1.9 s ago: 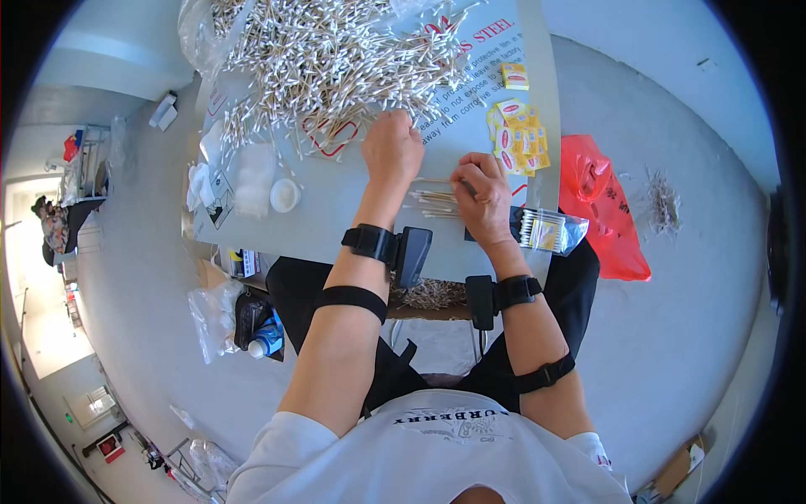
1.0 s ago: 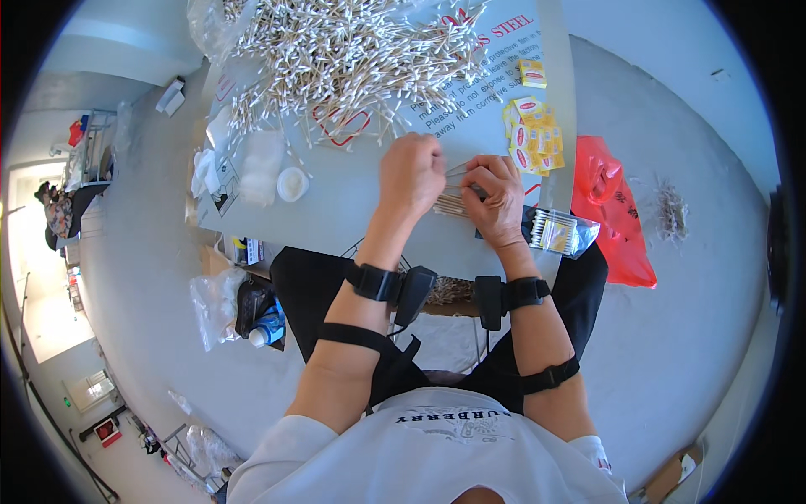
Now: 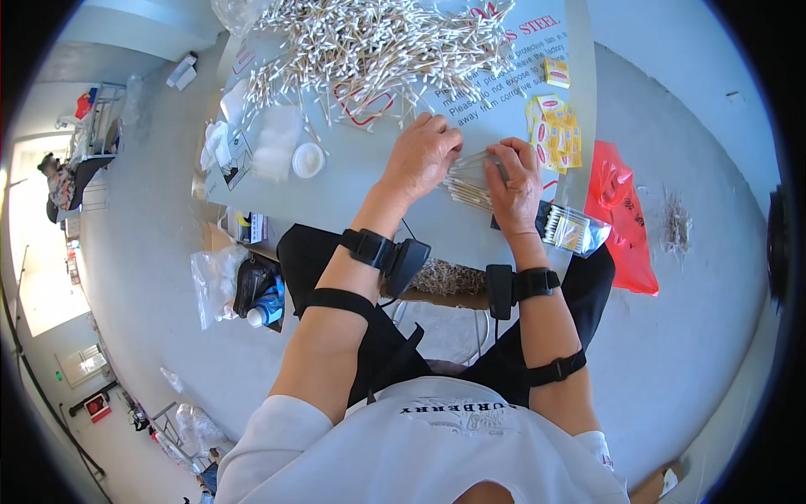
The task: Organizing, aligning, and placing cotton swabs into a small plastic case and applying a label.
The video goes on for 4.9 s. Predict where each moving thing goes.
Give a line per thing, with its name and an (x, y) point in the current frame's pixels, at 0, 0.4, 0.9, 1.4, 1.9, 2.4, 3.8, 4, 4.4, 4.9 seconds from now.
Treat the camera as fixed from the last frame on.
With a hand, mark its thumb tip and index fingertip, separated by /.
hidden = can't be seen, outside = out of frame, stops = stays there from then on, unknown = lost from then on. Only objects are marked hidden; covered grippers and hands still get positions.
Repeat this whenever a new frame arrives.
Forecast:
row of cotton swabs: (470, 186) (471, 186) (468, 185) (474, 189) (477, 191) (470, 188) (484, 174) (477, 174) stops
left hand: (451, 154)/(454, 147) (404, 214)/(405, 207) (418, 119)/(426, 107) (444, 156)/(446, 150) (473, 144)/(473, 142) (457, 125)/(457, 124) (463, 148)/(450, 116) (436, 134)/(439, 114) (448, 146)/(452, 114) (481, 196)/(462, 144)
right hand: (491, 165)/(493, 151) (493, 167)/(497, 151) (488, 168)/(491, 159) (489, 169)/(495, 154) (487, 173)/(493, 156) (487, 172)/(494, 160) (516, 154)/(511, 133) (519, 149)/(514, 132) (515, 162)/(517, 149) (525, 173)/(522, 156)

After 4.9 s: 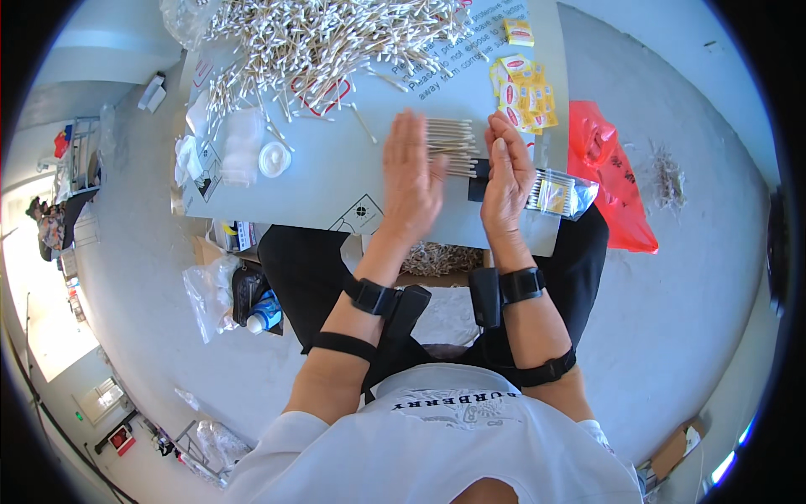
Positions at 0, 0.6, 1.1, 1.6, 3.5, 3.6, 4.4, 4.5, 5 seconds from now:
row of cotton swabs: (451, 147) (445, 143) (441, 147) (455, 141) (447, 161) (447, 161) (454, 165) (456, 165) (451, 170)
left hand: (456, 167)/(428, 116) (383, 127)/(384, 95) (405, 148)/(415, 133) (470, 169)/(441, 100) (431, 214)/(437, 197) (431, 202)/(437, 180) (452, 201)/(450, 156) (453, 201)/(451, 157) (451, 195)/(434, 147)
right hand: (499, 137)/(493, 120) (472, 150)/(469, 137) (463, 163)/(462, 154) (499, 135)/(497, 120) (486, 160)/(488, 156) (487, 158)/(488, 155) (475, 159)/(477, 156) (474, 160)/(475, 156) (505, 170)/(509, 170)

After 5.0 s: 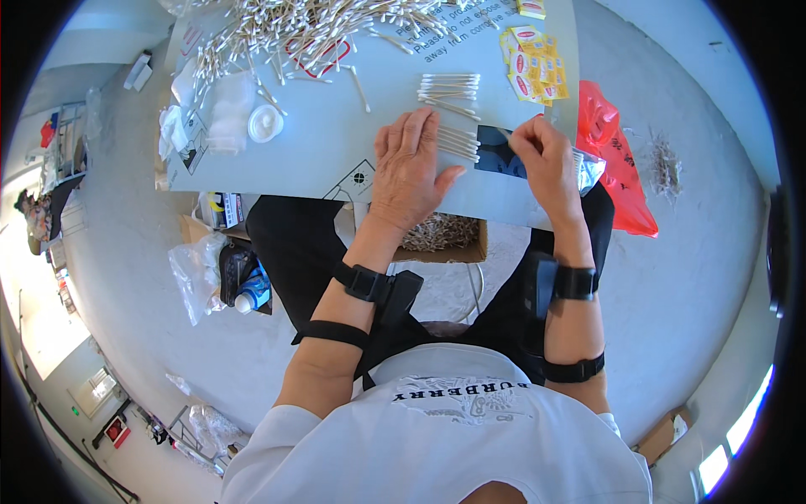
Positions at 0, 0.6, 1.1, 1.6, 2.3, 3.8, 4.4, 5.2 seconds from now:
left hand: (453, 166)/(437, 114) (444, 124)/(452, 112) (448, 111)/(450, 107) (451, 121)/(450, 120) (427, 109)/(427, 101) (421, 147)/(433, 134) (439, 158)/(438, 135) (440, 156)/(438, 133)
right hand: (511, 142)/(515, 142) (485, 128)/(487, 125) (490, 121)/(492, 120) (483, 140)/(489, 156) (461, 266)/(465, 262) (488, 151)/(489, 143) (477, 164)/(482, 154) (475, 162)/(481, 144)

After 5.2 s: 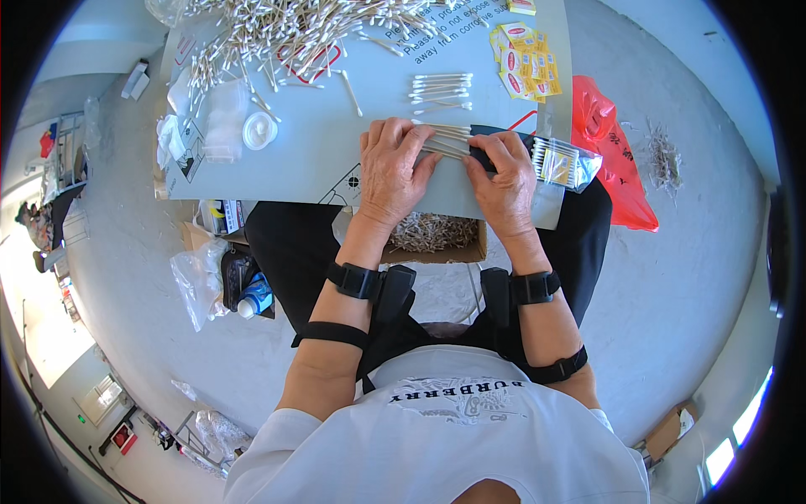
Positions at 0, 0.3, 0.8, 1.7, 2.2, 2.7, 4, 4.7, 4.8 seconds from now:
left hand: (434, 157)/(431, 134) (434, 159)/(430, 136) (422, 147)/(421, 125) (413, 129)/(413, 121) (413, 127)/(410, 121) (391, 167)/(387, 161) (416, 111)/(418, 108) (413, 85)/(394, 60) (419, 76)/(401, 52)
right hand: (469, 161)/(474, 144) (468, 156)/(473, 142) (466, 147)/(468, 134) (466, 132)/(467, 118) (421, 119)/(422, 104) (462, 111)/(472, 114) (476, 128)/(477, 112) (492, 120)/(499, 94) (490, 101)/(498, 76)

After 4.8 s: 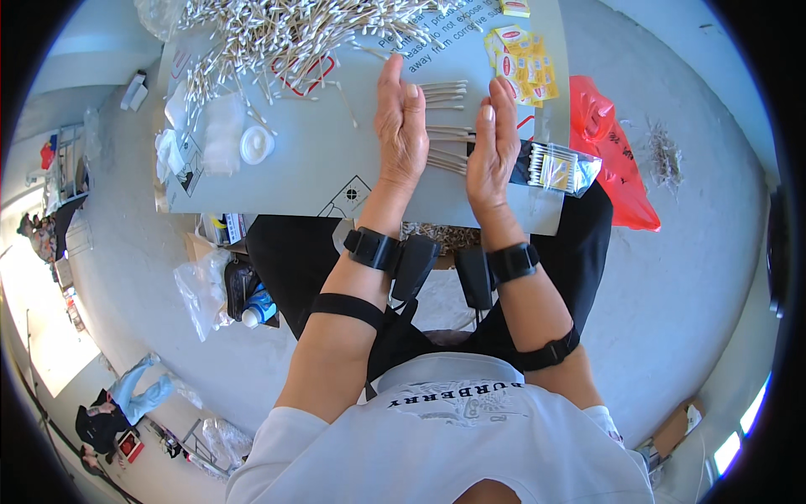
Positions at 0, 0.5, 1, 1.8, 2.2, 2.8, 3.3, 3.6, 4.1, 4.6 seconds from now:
row of cotton swabs: (447, 149) (443, 139) (448, 166) (449, 163) (450, 161) (450, 161) (451, 161) (449, 165) (447, 162) (450, 157)
left hand: (412, 85)/(394, 60) (403, 82)/(395, 56) (448, 202)/(438, 143) (453, 201)/(437, 140) unknown
right hand: (484, 107)/(492, 81) (480, 83)/(470, 60) (489, 138)/(492, 129) (469, 177)/(478, 154) (472, 174)/(479, 154) (475, 175)/(480, 158) (472, 176)/(476, 157) (470, 157)/(474, 140) (468, 153)/(470, 145) (461, 131)/(461, 126)

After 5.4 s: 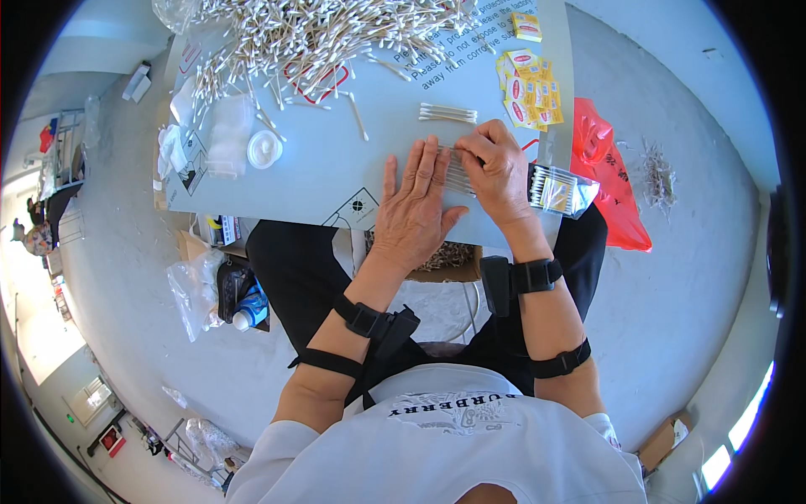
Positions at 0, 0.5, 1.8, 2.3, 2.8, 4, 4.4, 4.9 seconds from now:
row of cotton swabs: (457, 175) hidden (460, 170) (459, 167) (463, 168) (515, 176) (529, 180) (543, 186)
right hand: (463, 150)/(462, 144) (462, 118)/(463, 113) (508, 134)/(501, 121) (504, 148)/(499, 121) (476, 190)/(475, 153) (528, 198)/(558, 163) (560, 200)/(572, 165) (574, 171)/(560, 150)

